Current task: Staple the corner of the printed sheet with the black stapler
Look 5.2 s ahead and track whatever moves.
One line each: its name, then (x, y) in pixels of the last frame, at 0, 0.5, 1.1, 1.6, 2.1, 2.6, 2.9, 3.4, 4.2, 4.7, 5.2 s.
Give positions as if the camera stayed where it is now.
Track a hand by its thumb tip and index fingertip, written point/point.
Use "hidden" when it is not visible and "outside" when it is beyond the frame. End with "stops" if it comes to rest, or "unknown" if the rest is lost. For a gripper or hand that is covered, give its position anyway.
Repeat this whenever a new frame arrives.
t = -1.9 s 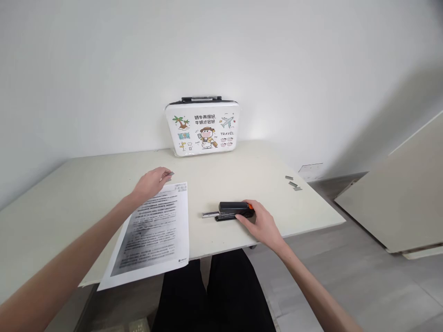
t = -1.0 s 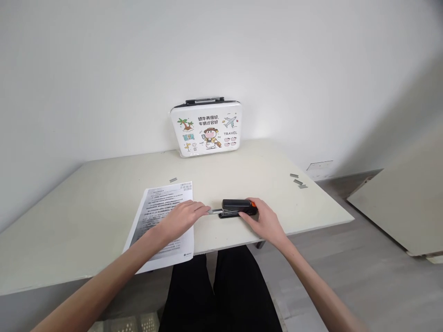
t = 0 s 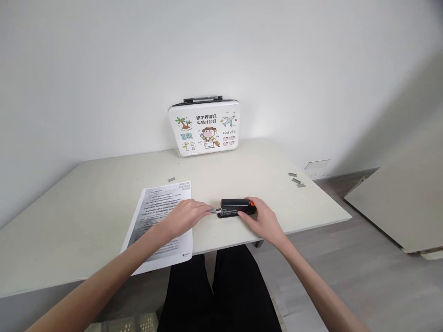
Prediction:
printed sheet: (161, 223) (161, 223) (161, 223) (161, 223) (161, 223) (161, 223) (161, 223) (158, 224) (160, 229) (166, 243) (179, 259)
left hand: (209, 211)/(214, 211) (209, 209)/(213, 209) (210, 209)/(212, 209) (212, 211)/(213, 210) (207, 218)/(208, 219) (223, 213)/(217, 213) (223, 213)/(217, 213) (175, 178)/(171, 172) (178, 190)/(176, 189) (186, 190)/(183, 192) (204, 202)/(200, 202)

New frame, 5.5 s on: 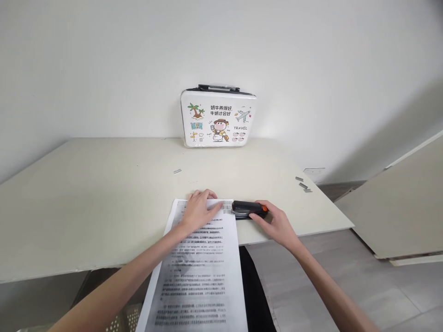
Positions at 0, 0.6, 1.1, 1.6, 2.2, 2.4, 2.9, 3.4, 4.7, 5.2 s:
black stapler: (249, 209) (245, 211) (242, 210) (241, 211) (241, 211) (241, 212) (238, 210) (260, 207) (262, 204) (263, 203)
printed sheet: (199, 263) (208, 267) (207, 266) (208, 265) (208, 266) (209, 265) (209, 267) (209, 269) (204, 249) (206, 234)
left hand: (220, 203)/(217, 201) (225, 205)/(222, 203) (226, 206)/(223, 204) (226, 206)/(223, 205) (226, 206)/(223, 204) (226, 206)/(223, 204) (223, 205)/(223, 203) (217, 203)/(221, 204) (192, 231)/(200, 217) (191, 221)/(195, 203)
right hand: (253, 214)/(253, 207) (245, 190)/(241, 197) (229, 186)/(227, 195) (228, 187)/(226, 196) (226, 190)/(227, 200) (225, 190)/(226, 200) (227, 194)/(226, 196) (223, 195)/(223, 194) (269, 209)/(268, 203) (271, 208)/(269, 202)

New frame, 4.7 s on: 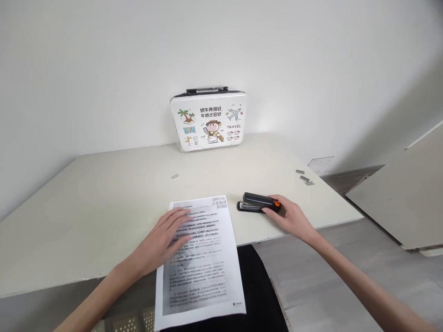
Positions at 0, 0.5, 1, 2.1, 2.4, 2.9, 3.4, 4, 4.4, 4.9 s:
black stapler: (259, 203) (261, 202) (277, 187) (227, 201) (203, 208) (201, 207) (202, 207) (202, 208) (199, 213) (188, 218)
printed sheet: (200, 254) (203, 238) (230, 205) (263, 183) stops
left hand: (189, 237)/(196, 221) (187, 227)/(192, 208) (221, 220)/(222, 200) (170, 197)/(170, 190) (172, 206)/(175, 208) (174, 213)/(176, 215) (163, 206)/(167, 203) (156, 203)/(161, 204) (154, 207)/(165, 207) (169, 207)/(175, 203)
right hand: (266, 208)/(266, 201) (267, 207)/(266, 201) (282, 193)/(280, 189) (234, 203)/(234, 197) (210, 209)/(209, 202) (219, 197)/(212, 199) (219, 197)/(213, 201) (219, 197)/(213, 202) (210, 215)/(207, 207) (209, 220)/(193, 224)

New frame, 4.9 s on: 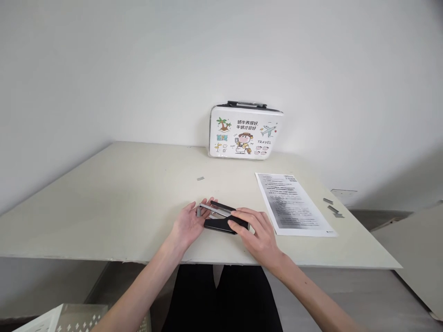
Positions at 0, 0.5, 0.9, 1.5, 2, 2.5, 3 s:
black stapler: (226, 219) (228, 211) (212, 199) (191, 182) (198, 174) stops
strip of staples: hidden hidden hidden (178, 222) (233, 226) (268, 226) (331, 219)
left hand: (199, 204)/(206, 201) (190, 208)/(195, 201) (192, 212)/(193, 199) (177, 207)/(184, 204) (234, 209)/(246, 206) (265, 211)/(278, 210) (241, 201)/(239, 208)
right hand: (241, 226)/(227, 226) (236, 217)/(237, 209) (216, 204)/(221, 199) (201, 186)/(204, 179) (239, 231)/(238, 224) (268, 233)/(270, 224) (331, 216)/(335, 216)

